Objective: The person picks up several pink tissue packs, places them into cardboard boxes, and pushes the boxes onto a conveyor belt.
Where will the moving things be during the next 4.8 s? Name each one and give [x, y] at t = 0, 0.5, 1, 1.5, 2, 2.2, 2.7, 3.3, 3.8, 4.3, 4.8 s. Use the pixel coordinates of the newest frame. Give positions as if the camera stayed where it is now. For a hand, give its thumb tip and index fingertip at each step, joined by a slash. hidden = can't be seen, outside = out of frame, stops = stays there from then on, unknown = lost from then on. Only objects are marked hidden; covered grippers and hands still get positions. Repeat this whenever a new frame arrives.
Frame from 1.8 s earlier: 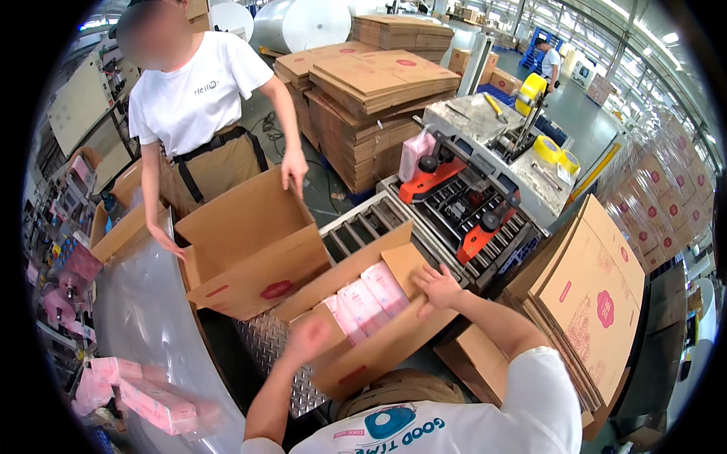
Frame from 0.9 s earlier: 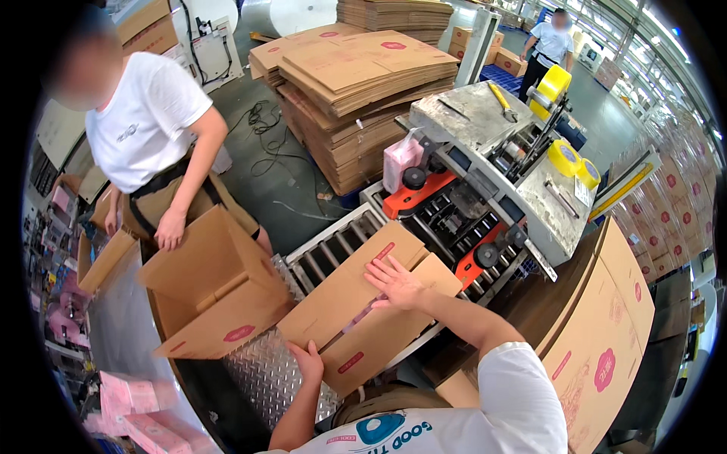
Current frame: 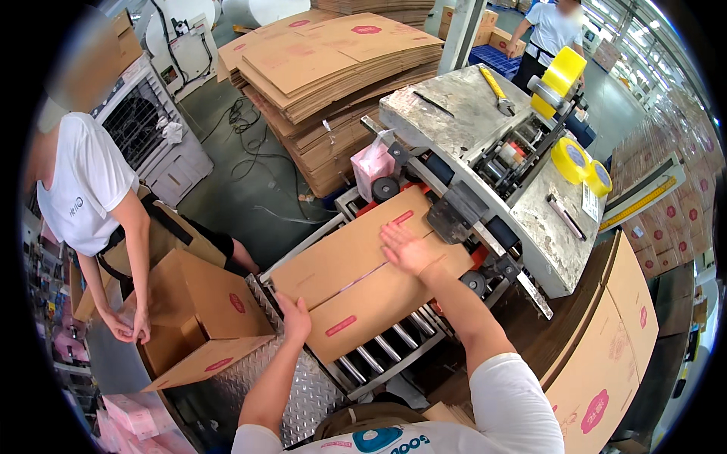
cardboard box: [369, 276] [416, 281] [416, 281] [416, 281] [416, 281] hidden hidden hidden hidden hidden hidden
cardboard box: [602, 363] [602, 363] [593, 370] [640, 385] [505, 419] [330, 424] [269, 429] [264, 436] [292, 406] [272, 423] [279, 381]
left hand: [301, 299]/[276, 291] [343, 400]/[333, 399] [296, 380]/[293, 378] [293, 419]/[293, 418] outside outside outside [189, 442]/[191, 435] [284, 433]/[259, 414] [193, 396]/[193, 389] [217, 431]/[195, 416]
right hand: [385, 251]/[385, 234] [453, 362]/[453, 336] [491, 438]/[525, 401] unknown

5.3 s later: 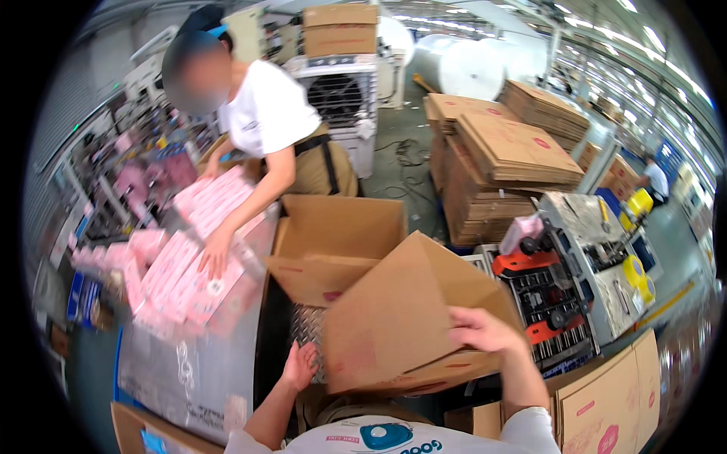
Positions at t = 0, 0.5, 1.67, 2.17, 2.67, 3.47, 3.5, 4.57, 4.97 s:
cardboard box: [415, 318] [382, 346] [342, 350] [340, 349] [366, 350] [336, 342] [337, 341] [341, 335] [341, 335]
left hand: [293, 341]/[314, 343] [296, 368]/[293, 369] [208, 414]/[222, 403] unknown
right hand: [441, 336]/[430, 317] [468, 342]/[478, 323] [421, 332]/[419, 330] [419, 330]/[417, 328] [437, 328]/[444, 327] [329, 387]/[334, 377] [333, 391]/[338, 382] [286, 366]/[282, 358] [233, 364]/[228, 362]

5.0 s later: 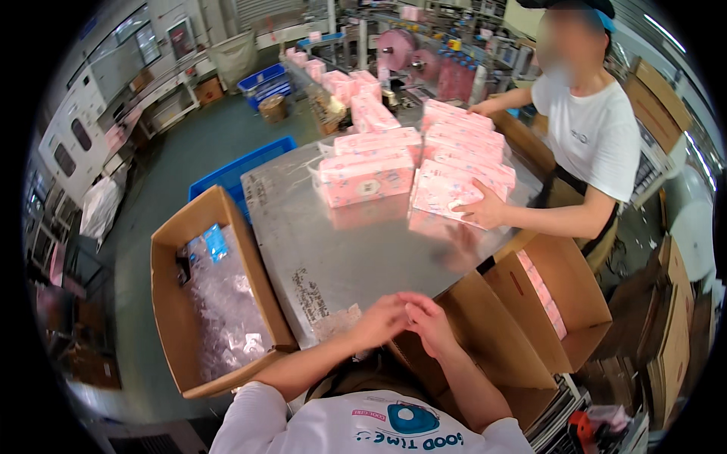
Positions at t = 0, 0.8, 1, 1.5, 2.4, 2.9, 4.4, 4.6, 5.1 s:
pink tissue pack: [377, 143] [389, 153] [390, 162] [305, 183] [302, 197] [333, 199] [432, 347] [432, 347] hidden
pink tissue pack: [366, 177] [371, 183] [369, 190] [350, 197] [333, 187] [371, 208] [444, 362] [444, 362] hidden
pink tissue pack: [375, 117] [375, 117] [375, 117] [390, 141] [365, 181] [411, 220] [457, 378] [457, 378] hidden
pink tissue pack: hidden [356, 90] [356, 90] [356, 90] [356, 90] [444, 211] [472, 391] [472, 391] hidden
pink tissue pack: hidden [377, 83] [377, 83] [377, 83] [420, 145] [484, 238] [487, 406] [487, 406] hidden
pink tissue pack: hidden hidden hidden hidden hidden hidden [376, 114] [376, 114] [373, 143]
pink tissue pack: hidden hidden hidden hidden hidden hidden [433, 137] [433, 137] [419, 142]
left hand: [407, 324]/[413, 308] [377, 192]/[383, 150] [369, 186]/[367, 150] [316, 253]/[314, 208] [303, 180]/[302, 180] [339, 180]/[345, 187] [458, 361]/[463, 363] [440, 179]/[441, 176] [387, 132]/[385, 122]
right hand: [409, 309]/[403, 298] [471, 389]/[476, 388] [434, 310]/[434, 311] [408, 177]/[423, 147] [440, 172]/[452, 163] [497, 258]/[490, 267] [467, 386]/[483, 384] [459, 330]/[457, 323] [425, 148]/[443, 136]

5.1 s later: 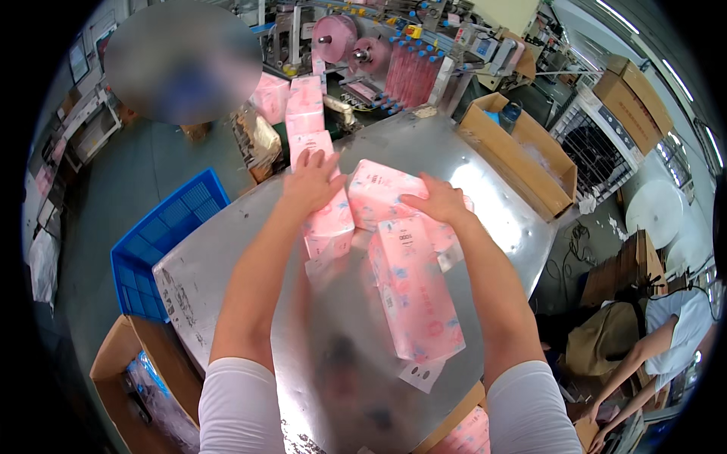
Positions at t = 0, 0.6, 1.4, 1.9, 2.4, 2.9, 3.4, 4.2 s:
cardboard box: [460, 429] [460, 429] [460, 429] [460, 429] [460, 429] [460, 429] [460, 429] outside
pink tissue pack: [321, 199] [238, 383] [197, 355] [219, 377] [262, 367] [463, 424] [468, 421] [444, 419]
pink tissue pack: [417, 289] [287, 370] [273, 391] [266, 372] [320, 369] [486, 442] [480, 441] [457, 435]
pink tissue pack: [395, 195] [340, 350] [326, 368] [314, 356] [383, 367] outside outside [477, 453]
pink tissue pack: [270, 98] [270, 98] [336, 200] [360, 352] [446, 375] outside outside outside
pink tissue pack: [304, 108] [304, 108] [377, 176] [412, 331] [495, 370] outside outside outside
left hand: [341, 179]/[334, 160] [291, 402]/[256, 371] [383, 250]/[336, 219] [207, 372]/[200, 353] [266, 354]/[281, 352] [456, 448]/[460, 432] [476, 452]/[502, 429] [434, 405]/[425, 384]
right hand: [404, 202]/[423, 174] [364, 372]/[356, 354] [389, 223]/[398, 175] [414, 308]/[412, 303] [494, 346]/[475, 347] outside outside outside

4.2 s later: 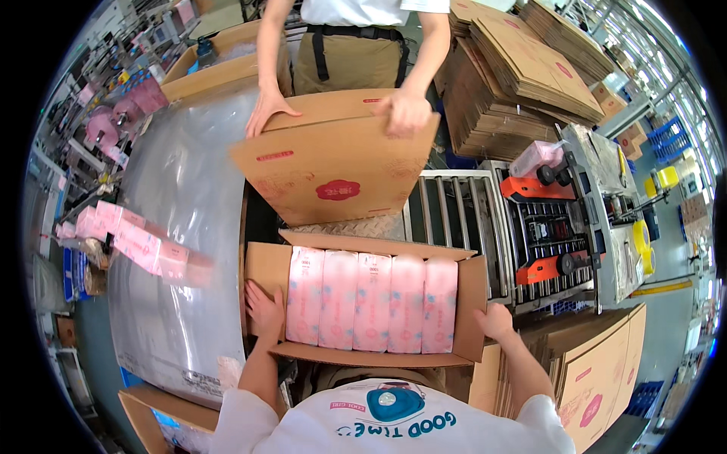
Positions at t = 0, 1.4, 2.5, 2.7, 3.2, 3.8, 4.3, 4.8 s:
cardboard box: [366, 301] [417, 289] [563, 216] [571, 233] [571, 233] [571, 233] hidden hidden
cardboard box: [600, 380] [600, 380] [600, 380] [600, 380] [591, 391] [656, 413] [391, 296] [397, 301]
left hand: [277, 291]/[250, 281] [350, 288]/[328, 266] [495, 245]/[488, 218] [431, 305]/[424, 299] [325, 285]/[321, 285] [355, 321]/[353, 293] [333, 304]/[321, 294] [324, 285]/[315, 271]
right hand: [475, 311]/[486, 314] [480, 303]/[486, 311] [535, 244]/[532, 234] [567, 285]/[566, 278] [545, 387]/[567, 366] unknown

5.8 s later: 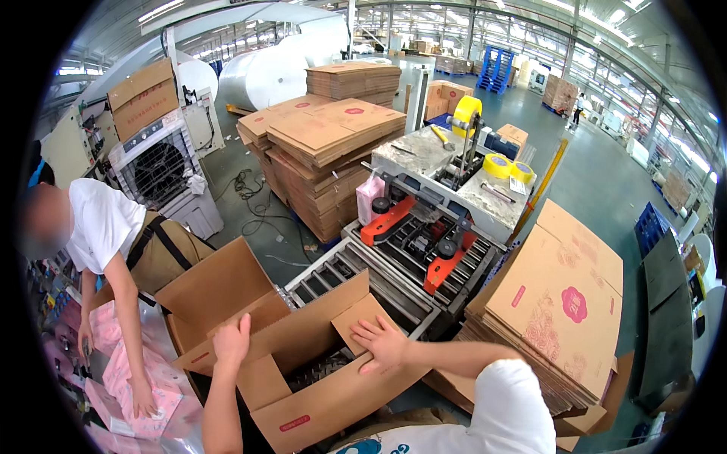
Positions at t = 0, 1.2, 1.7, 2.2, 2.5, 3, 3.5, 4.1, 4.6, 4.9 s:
cardboard box: [324, 369] [314, 360] [298, 366] [281, 404] [281, 404] [271, 407] stops
pink tissue pack: hidden hidden [146, 451] [146, 451] [146, 451] [146, 451] [146, 451] [146, 451] [146, 451] outside
pink tissue pack: hidden hidden [110, 433] [110, 433] [110, 433] [110, 433] [110, 433] [125, 436] [146, 447] outside
left hand: [254, 324]/[246, 323] [241, 416]/[256, 409] [279, 429]/[274, 429] outside outside outside [125, 422]/[109, 423] outside outside outside
right hand: [365, 369]/[356, 334] [318, 439]/[297, 420] [393, 309]/[386, 308] [349, 358]/[349, 356] [348, 358]/[348, 354] [357, 348]/[358, 340] [242, 404]/[221, 388] [153, 411]/[133, 386] [193, 431]/[165, 395] outside/[184, 437]

